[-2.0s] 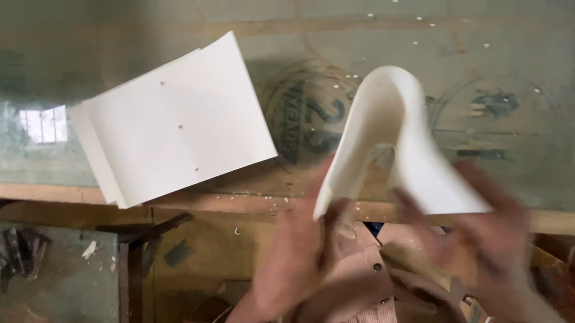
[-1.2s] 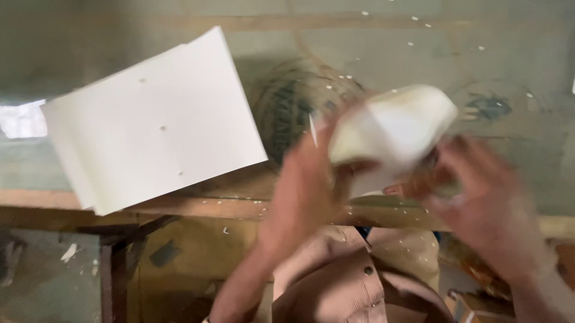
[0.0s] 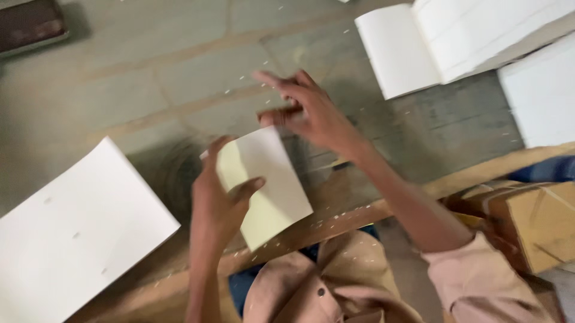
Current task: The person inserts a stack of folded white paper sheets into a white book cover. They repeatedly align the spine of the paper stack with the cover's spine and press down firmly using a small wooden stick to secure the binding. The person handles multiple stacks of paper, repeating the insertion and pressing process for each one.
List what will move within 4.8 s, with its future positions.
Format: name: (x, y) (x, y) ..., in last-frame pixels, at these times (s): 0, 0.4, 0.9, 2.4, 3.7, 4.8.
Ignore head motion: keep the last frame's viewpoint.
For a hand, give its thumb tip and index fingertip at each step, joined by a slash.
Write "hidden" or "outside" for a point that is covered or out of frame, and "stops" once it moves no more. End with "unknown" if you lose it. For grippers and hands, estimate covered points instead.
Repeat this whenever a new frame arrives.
small wooden stick: (280, 115) hidden hidden (168, 257) (348, 188) (294, 152)
bundle of white paper sheets: (262, 184) (380, 82) hidden hidden hidden (345, 52)
bundle of white paper sheets: hidden hidden hidden (38, 208) (259, 180) (231, 166)
left hand: (264, 179)/(231, 137) (123, 224)/(53, 211) unknown
right hand: (275, 130)/(268, 83) (398, 151)/(401, 146) unknown

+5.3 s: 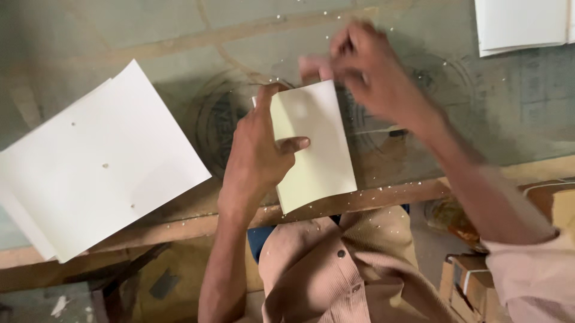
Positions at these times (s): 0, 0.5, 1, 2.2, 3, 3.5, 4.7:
small wooden stick: (322, 70) hidden hidden (234, 224) (233, 230) (328, 163) hidden
bundle of white paper sheets: (307, 144) (324, 177) hidden hidden hidden hidden hidden
bundle of white paper sheets: hidden hidden hidden (116, 157) (116, 161) (207, 188) (354, 180)
left hand: (307, 138)/(286, 81) (296, 169)/(247, 120) (121, 140)/(95, 130) (99, 189)/(60, 160) (152, 177)/(115, 161) (126, 250)/(94, 244) (307, 186)/(291, 165)
right hand: (351, 84)/(340, 82) (450, 163)/(476, 148) (396, 44)/(411, 41) (215, 212)/(220, 211) (213, 219)/(208, 203) (258, 167)/(248, 148) (358, 187)/(347, 162)

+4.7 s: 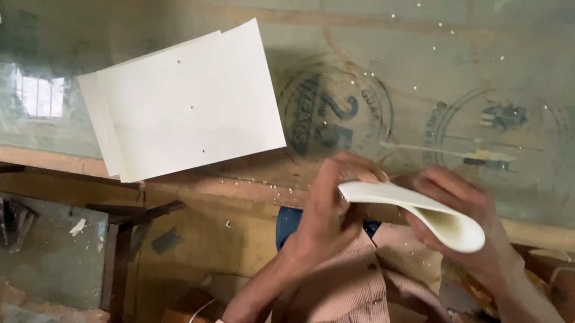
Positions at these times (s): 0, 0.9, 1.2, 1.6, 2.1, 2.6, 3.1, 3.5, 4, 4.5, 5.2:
small wooden stick: hidden (421, 91) (415, 229) (519, 179) outside (473, 142) (301, 177) (297, 211) (302, 211) (315, 168) (512, 217)
bundle of white paper sheets: (418, 211) (388, 166) (384, 157) outside outside outside hidden hidden hidden hidden hidden
bundle of white paper sheets: hidden hidden hidden hidden hidden hidden hidden (246, 110) (233, 116) (232, 123) (406, 157)
left hand: (370, 200)/(369, 174) (381, 161)/(389, 100) (382, 156)/(386, 98) (352, 156)/(329, 108) (220, 98)/(205, 98) (241, 111)/(221, 113) (248, 112)/(232, 90) (251, 129)/(225, 93) (245, 135)/(241, 127) (259, 146)/(217, 112) (291, 190)/(303, 167)
right hand: (412, 220)/(409, 192) (438, 107)/(413, 90) (417, 227)/(390, 218) outside outside outside (280, 169)/(301, 160) (287, 195)/(277, 185) (286, 196)/(287, 191) (262, 178)/(280, 157) (455, 189)/(443, 162)

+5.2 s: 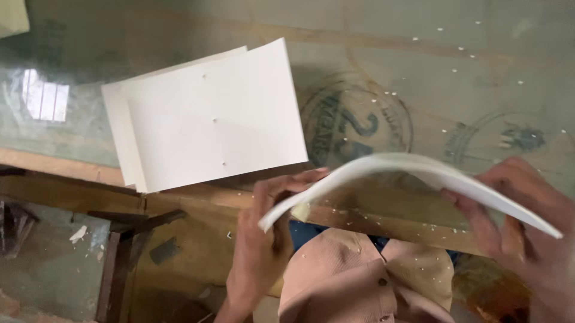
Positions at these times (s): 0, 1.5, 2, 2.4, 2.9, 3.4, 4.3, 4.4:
small wooden stick: (516, 238) (422, 91) (466, 241) outside (300, 138) (289, 209) (293, 210) (291, 206)
bundle of white paper sheets: (409, 170) (399, 151) (414, 173) outside hidden hidden hidden hidden
bundle of white paper sheets: hidden hidden hidden hidden hidden (242, 102) (212, 109) (209, 105)
left hand: (286, 202)/(300, 178) (383, 155)/(384, 93) (394, 176)/(380, 114) unknown
right hand: (456, 205)/(446, 176) (440, 109)/(432, 103) (423, 229)/(419, 214) outside (298, 150)/(309, 118) (277, 188)/(281, 187) (273, 192)/(282, 190) (267, 189)/(280, 186)

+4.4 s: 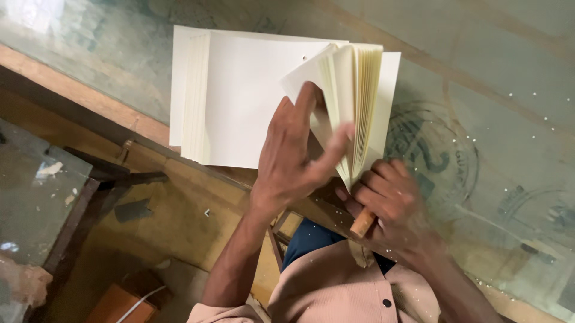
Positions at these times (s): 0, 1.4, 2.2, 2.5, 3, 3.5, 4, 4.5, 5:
small wooden stick: (365, 221) hidden (466, 225) (478, 186) outside outside outside (476, 277) (485, 234)
bundle of white paper sheets: (322, 94) (508, 284) (448, 205) (445, 215) (461, 257) outside outside (468, 214) (482, 202)
left hand: (348, 128)/(321, 95) (438, 247)/(463, 230) (439, 200)/(466, 150) (452, 209)/(485, 158) (466, 248)/(469, 190) (361, 169)/(349, 123) outside (450, 197)/(495, 158) (470, 186)/(512, 151)
right hand: (342, 196)/(357, 198) (502, 280)/(500, 252) (475, 235)/(465, 227) (491, 197)/(492, 197) (481, 306)/(490, 290) outside outside (471, 278)/(457, 258) (490, 231)/(502, 233)

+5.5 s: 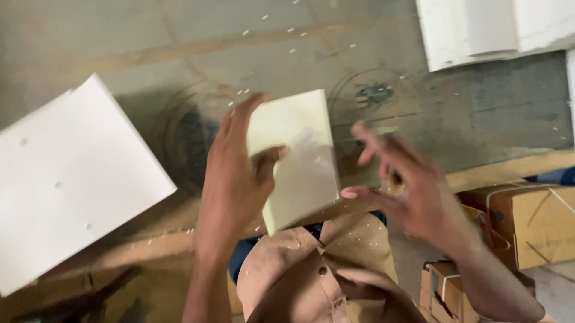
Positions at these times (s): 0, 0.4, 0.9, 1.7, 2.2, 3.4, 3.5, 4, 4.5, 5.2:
small wooden stick: (388, 175) (298, 100) (381, 153) (273, 134) (191, 231) (82, 169) (155, 151) hidden hidden (276, 111)
bundle of white paper sheets: (292, 160) (292, 144) (320, 177) hidden hidden hidden hidden hidden hidden (420, 32)
bundle of white paper sheets: hidden hidden hidden hidden (46, 201) (31, 202) (50, 229) (241, 153) (301, 210) (263, 163)
left hand: (275, 153)/(264, 100) (262, 138)/(244, 102) (302, 165)/(285, 123) (84, 165)/(47, 171) (96, 188)/(52, 152) (71, 243)/outside (41, 256)/outside (246, 242)/(210, 190) (253, 226)/(221, 209) (249, 157)/(228, 103)
right hand: (356, 192)/(353, 148) (317, 100)/(286, 97) (368, 207)/(387, 123) (266, 145)/(257, 119) (174, 223)/(188, 220) (61, 201)/(105, 163) (103, 184)/(144, 162) (275, 223)/(266, 201) (316, 203)/(301, 178) (302, 106)/(264, 107)

